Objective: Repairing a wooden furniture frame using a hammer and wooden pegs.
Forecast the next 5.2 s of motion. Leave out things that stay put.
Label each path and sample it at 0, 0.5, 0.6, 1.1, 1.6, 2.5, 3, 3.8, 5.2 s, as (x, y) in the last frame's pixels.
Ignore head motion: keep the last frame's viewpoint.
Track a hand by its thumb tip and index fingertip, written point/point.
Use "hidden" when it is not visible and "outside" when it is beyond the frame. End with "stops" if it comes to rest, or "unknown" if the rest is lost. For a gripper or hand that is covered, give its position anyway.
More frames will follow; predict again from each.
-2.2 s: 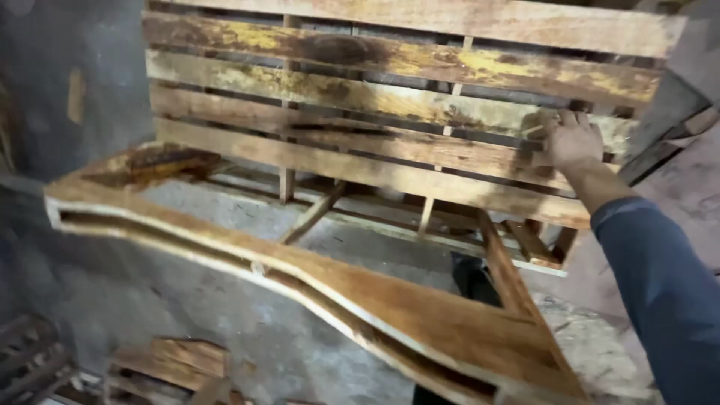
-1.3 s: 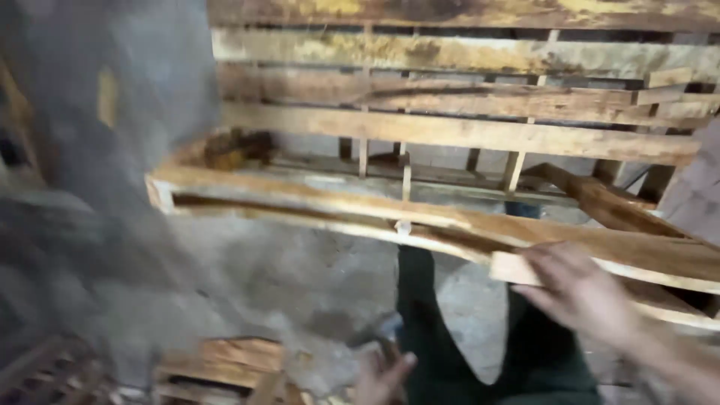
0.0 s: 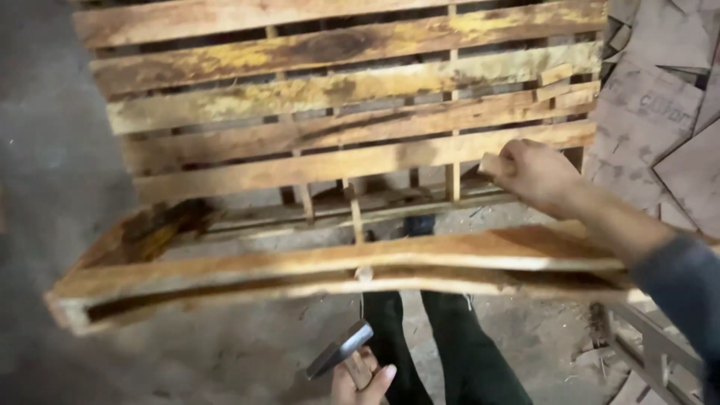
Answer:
hammer with wooden handle: (357, 367) (378, 355) (382, 353) (405, 340) (286, 399) (439, 351) (453, 351) (463, 279) (414, 302)
short pale wooden block: (495, 166) (493, 97) stops
flat tan wooden block: (552, 91) (552, 91) (550, 79) (491, 128) (336, 260) (329, 269) (348, 254) (335, 247) (331, 243)
right hand: (493, 174)/(508, 159) (531, 83)/(536, 75) (540, 94)/(540, 81) (485, 139)/(477, 120) (353, 275)/(334, 250) (463, 352)/(448, 347) (427, 316)/(421, 306) (408, 268)/(417, 270) (387, 287)/(397, 293)

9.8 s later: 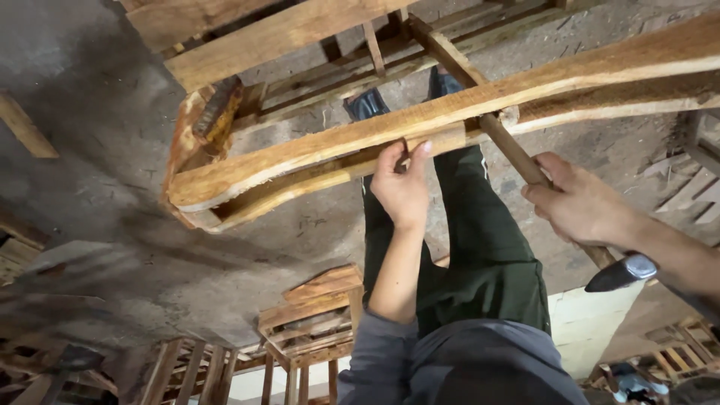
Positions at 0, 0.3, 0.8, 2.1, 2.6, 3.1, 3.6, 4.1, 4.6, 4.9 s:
hammer with wooden handle: (554, 200) (553, 199) (559, 193) (532, 199) (532, 202) (526, 201) (527, 199) (518, 198) (513, 197) (509, 196)
flat tan wooden block: (436, 141) (439, 135) (436, 132) (434, 133) (423, 132) (422, 142) (423, 135) stops
left hand: (426, 145)/(406, 144) (428, 138)/(406, 139) (425, 139)/(404, 135) (428, 135)/(416, 127) (411, 145)/(403, 140) (419, 151)/(405, 157) (418, 145)/(398, 146) (436, 135)/(416, 142) (438, 134)/(422, 140) (435, 129)/(418, 138)
right hand: (523, 189)/(536, 186) (518, 187)/(530, 180) (523, 182)/(538, 185) (513, 189)/(517, 165) (509, 191)/(515, 167) (507, 193)/(512, 164) (510, 191)/(513, 169) (502, 188)/(508, 161) (496, 187)/(502, 158) (494, 187)/(499, 165)

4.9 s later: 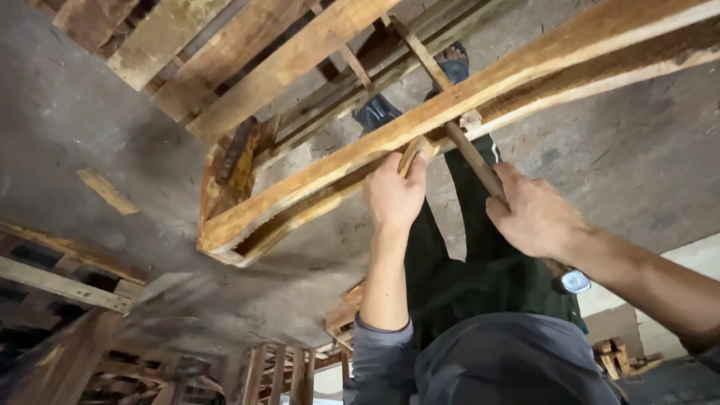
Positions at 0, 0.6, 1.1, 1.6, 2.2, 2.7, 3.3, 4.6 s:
hammer with wooden handle: (513, 207) (503, 207) (501, 202) (501, 199) (501, 198) (498, 187) (496, 187) (635, 338)
flat tan wooden block: (413, 155) (418, 158) (423, 155) (426, 149) (431, 152) (428, 144) (429, 141) (414, 236)
left hand: (422, 153)/(411, 162) (422, 150)/(413, 158) (422, 149)/(410, 160) (429, 141)/(415, 150) (428, 148)/(414, 157) (431, 135)/(417, 135) (433, 127)/(421, 135) (517, 294)/(530, 296)
right hand: (492, 202)/(500, 175) (484, 202)/(490, 177) (485, 199)/(492, 171) (486, 195)/(496, 176) (488, 194)/(499, 175) (488, 185)/(497, 164) (485, 185)/(496, 160) (658, 390)/(637, 370)

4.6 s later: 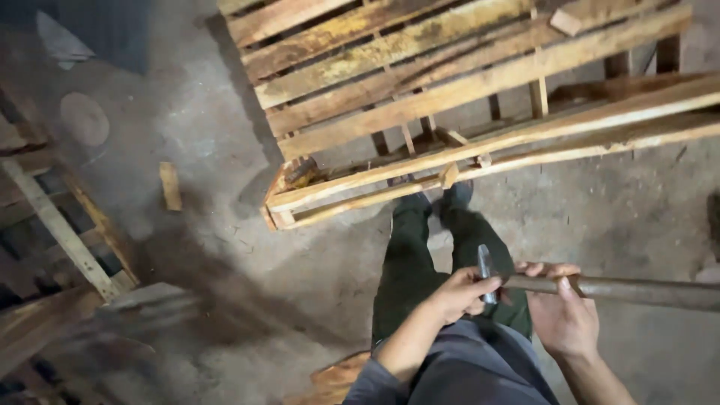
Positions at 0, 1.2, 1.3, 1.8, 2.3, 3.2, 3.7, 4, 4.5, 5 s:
hammer with wooden handle: (562, 287) (473, 171) (472, 174) (492, 141) (499, 135) (439, 161) (373, 180) (381, 158) (456, 151) (450, 163)
flat tan wooden block: (449, 175) hidden hidden (448, 172) (439, 171) (428, 173) (420, 174) (419, 175) (417, 177) (432, 163)
left hand: (493, 279)/(502, 286) (461, 174)/(435, 193) (456, 175)/(429, 194) (452, 166)/(428, 192) (448, 167)/(424, 190) (437, 168)/(426, 184) (431, 172)/(414, 191) (429, 175)/(413, 194) (425, 178)/(416, 192) (426, 190)/(438, 169)
right hand: (568, 286)/(557, 276) (489, 182)/(496, 173) (478, 188)/(483, 180) (495, 157)/(500, 150) (481, 136)/(486, 131) (449, 173)/(456, 166) (378, 191)/(395, 189) (397, 171)/(409, 165) (455, 165)/(463, 158) (465, 162)/(466, 157)

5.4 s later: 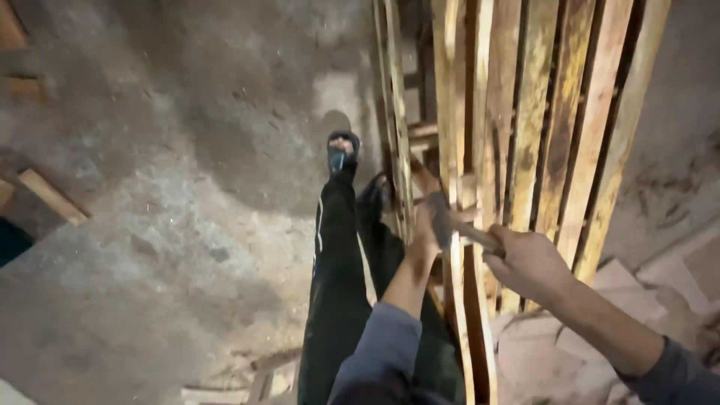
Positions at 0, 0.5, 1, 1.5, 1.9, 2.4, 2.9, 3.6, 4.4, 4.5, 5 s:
hammer with wooden handle: (477, 236) (489, 221) (495, 264) (486, 238) (476, 236) (482, 229) (479, 229) (489, 300) stops
flat tan wooden block: (467, 189) (464, 186) (436, 194) (475, 200) (472, 203) (474, 201) (475, 205) (491, 280) (485, 279) stops
left hand: (481, 202)/(436, 169) (481, 208)/(438, 179) (455, 218)/(409, 180) (493, 194)/(484, 172) (478, 199)/(472, 181) (486, 196)/(473, 180) (479, 204)/(473, 191) (494, 277)/(499, 260) (478, 271)/(471, 262) (474, 270)/(466, 262) (476, 271)/(472, 262)
right hand: (495, 251)/(500, 242) (498, 247)/(507, 240) (475, 269)/(473, 277) (475, 227)/(475, 227) (469, 218)/(460, 225) (477, 214)/(465, 224) (476, 224)/(468, 227) (488, 293)/(488, 294) (496, 298)/(496, 300) (492, 298)/(493, 300) (493, 294)/(489, 295)

